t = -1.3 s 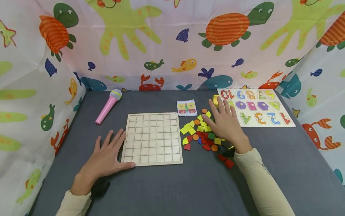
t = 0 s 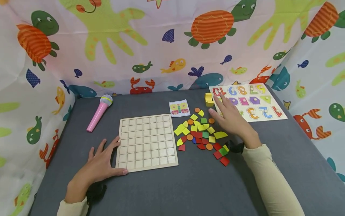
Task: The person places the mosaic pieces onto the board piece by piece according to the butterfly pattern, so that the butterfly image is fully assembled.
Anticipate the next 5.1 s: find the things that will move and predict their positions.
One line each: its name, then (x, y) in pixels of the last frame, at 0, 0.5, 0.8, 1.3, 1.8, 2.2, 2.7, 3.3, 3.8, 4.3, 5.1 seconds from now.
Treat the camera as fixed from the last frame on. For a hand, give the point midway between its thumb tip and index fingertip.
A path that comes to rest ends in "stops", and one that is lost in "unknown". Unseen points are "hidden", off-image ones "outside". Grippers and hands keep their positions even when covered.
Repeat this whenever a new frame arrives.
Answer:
yellow quarter-circle tile: (201, 113) (201, 113) (201, 113) (200, 113) (201, 112) (181, 109) (154, 114) (129, 126) (124, 127) stops
right hand: (212, 104) (207, 101) (203, 106) (201, 113) (202, 110) (183, 108) (156, 112) (132, 123) (127, 124) (126, 126) (142, 115)

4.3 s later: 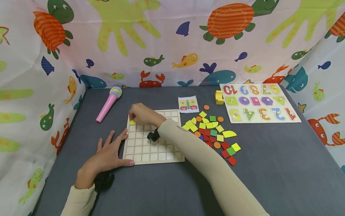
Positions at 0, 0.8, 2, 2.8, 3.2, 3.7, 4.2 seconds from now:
yellow square tile: (203, 114) (203, 114) (203, 114) (204, 114) (204, 114) (194, 110) (164, 112)
right hand: (135, 119) (151, 110) (202, 111) (203, 115) (203, 114) (194, 109) (165, 110)

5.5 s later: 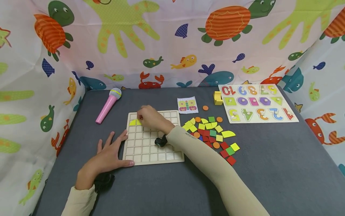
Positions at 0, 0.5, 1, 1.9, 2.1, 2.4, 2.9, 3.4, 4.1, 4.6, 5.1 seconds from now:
yellow quarter-circle tile: (204, 121) (204, 121) (204, 121) (204, 121) (204, 121) (204, 120) (204, 120) (204, 121) (172, 117) (151, 117) (146, 121)
right hand: (141, 120) (146, 118) (178, 115) (204, 117) (203, 118) (203, 119) (204, 121) (203, 121) (174, 116) (153, 116) (149, 118)

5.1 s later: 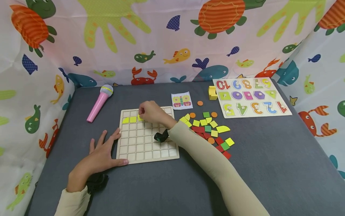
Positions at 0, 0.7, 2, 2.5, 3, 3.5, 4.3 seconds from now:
orange round tile: (200, 103) (200, 103) hidden (200, 102) (199, 102) (199, 103) (185, 103)
right hand: (143, 115) (144, 116) (193, 101) (198, 102) (197, 103) (198, 104) (185, 102)

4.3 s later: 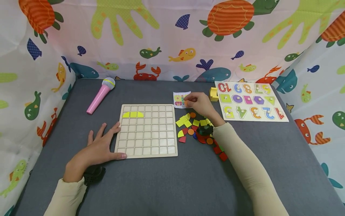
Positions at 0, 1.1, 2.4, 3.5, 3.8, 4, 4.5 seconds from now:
orange round tile: (187, 103) (148, 114) stops
right hand: (187, 102) (150, 113) (173, 107) (188, 123) (182, 133) stops

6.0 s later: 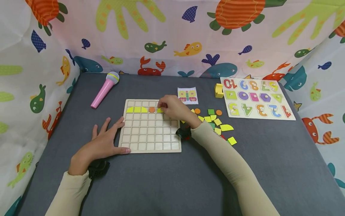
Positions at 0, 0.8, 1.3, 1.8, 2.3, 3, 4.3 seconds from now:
yellow square tile: (184, 119) (184, 119) (184, 119) (184, 119) (184, 119) (183, 119) (173, 108)
right hand: (161, 108) (160, 110) (172, 104) (189, 109) (185, 119) (184, 120) (176, 106)

